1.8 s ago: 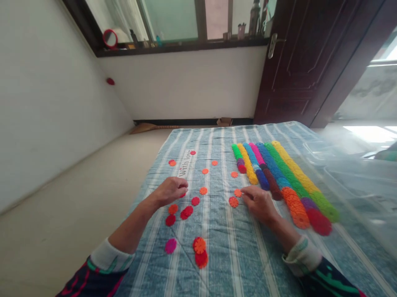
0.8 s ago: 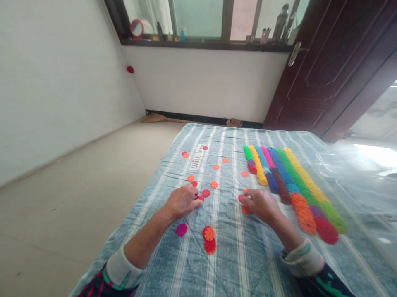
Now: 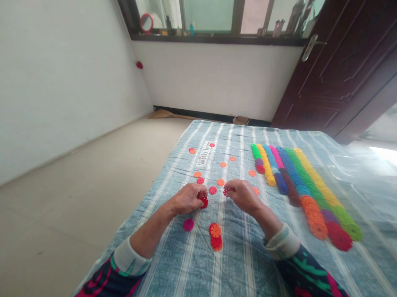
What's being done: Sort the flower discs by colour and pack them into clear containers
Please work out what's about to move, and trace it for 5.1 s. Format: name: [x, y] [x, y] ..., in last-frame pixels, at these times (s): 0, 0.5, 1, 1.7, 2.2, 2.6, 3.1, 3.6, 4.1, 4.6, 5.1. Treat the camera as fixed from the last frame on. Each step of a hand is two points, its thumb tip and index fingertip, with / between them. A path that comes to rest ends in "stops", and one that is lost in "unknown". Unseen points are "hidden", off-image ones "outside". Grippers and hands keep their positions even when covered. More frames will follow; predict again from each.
small stack of red flower discs: [203, 201] [197, 199] [187, 188] [192, 182] [215, 177] [246, 170] [262, 167] [262, 171] stops
bunch of red flower discs: [216, 242] [216, 242] [216, 242] [216, 242] [216, 242] [216, 242] [216, 242] [216, 242] [216, 242] [216, 242] [215, 228]
red flower disc: [226, 192] [212, 191] [201, 182] [201, 183] hidden hidden hidden hidden hidden hidden hidden
left hand: [201, 205]/[203, 204] [195, 202]/[197, 204] [186, 193]/[189, 193] [194, 185]/[194, 187] [216, 185]/[218, 183] [246, 173]/[248, 176] [257, 167]/[260, 169] [249, 162]/[250, 166] [211, 188]/[210, 192] [196, 229]/[191, 237] [215, 234]/[212, 233]
right hand: [229, 192]/[224, 194] [216, 190]/[214, 191] [203, 184]/[202, 181] [201, 186]/[201, 186] [213, 181]/[210, 183] [256, 178]/[251, 171] [273, 179]/[268, 179] [273, 181]/[266, 180] [256, 193]/[251, 195] [229, 217]/[231, 226] [217, 239]/[219, 232]

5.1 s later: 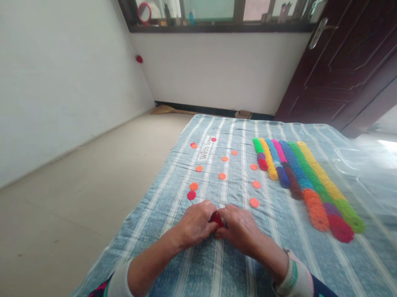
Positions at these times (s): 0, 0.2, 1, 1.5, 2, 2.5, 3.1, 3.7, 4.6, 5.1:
yellow flower disc: hidden hidden [221, 209] [273, 172] hidden hidden hidden hidden hidden hidden
bunch of red flower discs: [216, 219] [216, 221] [212, 205] [213, 205] [210, 204] [182, 184] [190, 197] [190, 197] [189, 146] [193, 144]
left hand: [216, 224]/[213, 224] [215, 225]/[212, 224] [212, 206]/[208, 208] [214, 206]/[208, 208] [211, 205]/[206, 207] [184, 187]/[184, 187] [191, 199]/[187, 198] [191, 199]/[188, 199] [192, 150]/[191, 147] [196, 148]/[195, 144]
right hand: [218, 229]/[220, 223] [219, 228]/[221, 223] [226, 207]/[225, 211] [276, 172]/[273, 174] [221, 224]/[223, 225] [223, 217]/[224, 220] [209, 214]/[210, 218] [210, 212]/[211, 217] [211, 211]/[212, 216] [212, 208]/[212, 213]

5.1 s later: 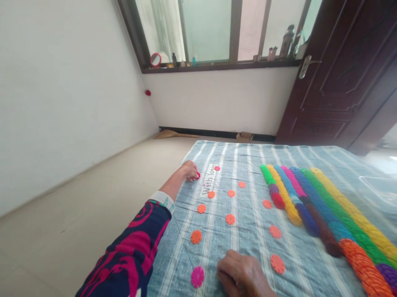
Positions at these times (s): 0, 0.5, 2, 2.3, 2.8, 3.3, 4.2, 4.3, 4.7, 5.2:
magenta flower disc: [197, 277] [197, 277] [197, 277] [197, 277] [197, 277] [197, 277] [197, 277] [197, 277] [199, 275] [257, 252]
bunch of red flower discs: [197, 176] [217, 169] hidden [241, 223] [279, 200] stops
left hand: [201, 179]/[199, 174] [223, 167]/[220, 168] [241, 224]/[238, 235] [246, 227]/[244, 235] [245, 226]/[242, 228] [244, 226]/[241, 231] [215, 221]/[213, 225] [209, 231]/[206, 235] [196, 271]/[194, 271] [259, 254]/[253, 258]
right hand: [224, 271]/[225, 279] [223, 271]/[224, 277] [246, 229]/[241, 229] [246, 228]/[243, 229] [285, 201]/[279, 204] [284, 199]/[279, 202] [277, 230]/[277, 237] [275, 242]/[277, 252] [261, 263]/[268, 277] [261, 253]/[258, 256]

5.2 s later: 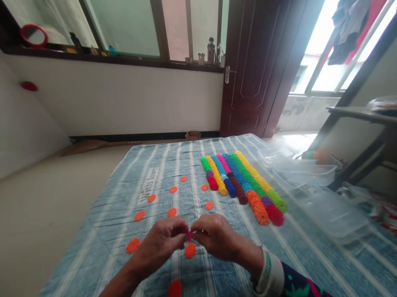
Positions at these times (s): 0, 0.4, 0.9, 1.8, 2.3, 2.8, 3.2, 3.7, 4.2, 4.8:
magenta flower disc: [189, 236] [210, 181] [221, 153] hidden hidden hidden hidden hidden hidden hidden
orange flower disc: [190, 251] [190, 251] [190, 251] [190, 251] [190, 251] [193, 253] [187, 248] [173, 213] [171, 216] [135, 250]
orange flower disc: [210, 230] [210, 230] [210, 230] [210, 230] [211, 229] [210, 208] [210, 207] hidden hidden [203, 210]
left hand: [188, 236]/[185, 242] [208, 209]/[209, 214] [203, 211]/[204, 218] [203, 212]/[204, 217] [198, 216]/[198, 220] [193, 256]/[189, 258] [185, 248]/[182, 249] [171, 217]/[172, 218] [171, 215]/[167, 217] [135, 251]/[132, 248]
right hand: [193, 235]/[192, 238] [227, 177]/[227, 182] [222, 151]/[221, 152] [216, 157]/[215, 158] [213, 223]/[212, 219] [213, 211]/[211, 208] [212, 209]/[210, 205] [208, 208]/[203, 210] [203, 211]/[199, 213] [205, 210]/[202, 211]

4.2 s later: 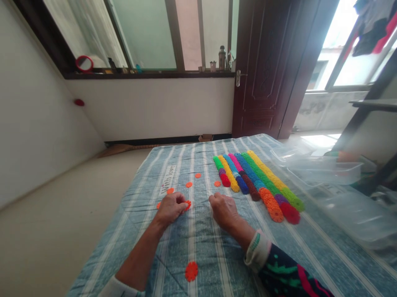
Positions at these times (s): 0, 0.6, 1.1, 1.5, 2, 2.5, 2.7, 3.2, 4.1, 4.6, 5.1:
orange flower disc: [187, 205] [158, 231] [157, 234] [158, 214] [163, 207] [164, 208] [164, 209] [170, 194] [172, 191] [203, 201] [205, 203]
orange flower disc: [192, 271] [192, 271] [192, 278] [191, 281] [191, 282] hidden hidden hidden [187, 258] hidden hidden
orange flower disc: hidden [215, 203] [188, 272] hidden hidden hidden hidden hidden hidden hidden hidden
left hand: [187, 205]/[184, 206] [158, 231]/[156, 229] [158, 234]/[155, 234] [160, 214]/[156, 213] [165, 209]/[164, 203] [165, 209]/[163, 208] [166, 209]/[163, 208] [172, 196]/[170, 194] [173, 193]/[170, 191] [205, 204]/[201, 205] [207, 208]/[205, 206]
right hand: [216, 203]/[212, 206] [217, 203]/[215, 204] [193, 270]/[186, 271] [193, 271]/[192, 276] [194, 275]/[192, 276] [188, 286]/[189, 291] [190, 288]/[190, 293] [194, 281]/[191, 290] [187, 262]/[186, 258] [205, 206]/[202, 206] [208, 206]/[204, 205]

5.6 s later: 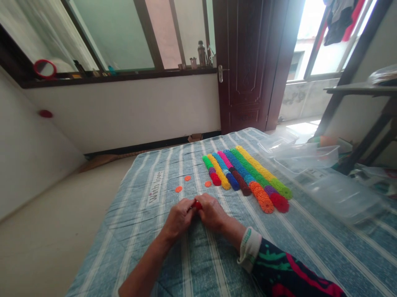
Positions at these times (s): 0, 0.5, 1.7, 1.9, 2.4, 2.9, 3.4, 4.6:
orange flower disc: [179, 189] [179, 189] [179, 189] [179, 189] [179, 189] [179, 190] [188, 179] [212, 186]
orange flower disc: [197, 205] [200, 199] [219, 184] stops
left hand: [198, 208]/[198, 212] [200, 201]/[201, 206] [217, 184]/[218, 186] [217, 185]/[219, 185] [191, 180]/[193, 180] [178, 194]/[178, 192] [188, 181]/[188, 179] [213, 188]/[210, 186]
right hand: [200, 211]/[194, 204] [205, 210]/[200, 200] [227, 210]/[220, 207] stops

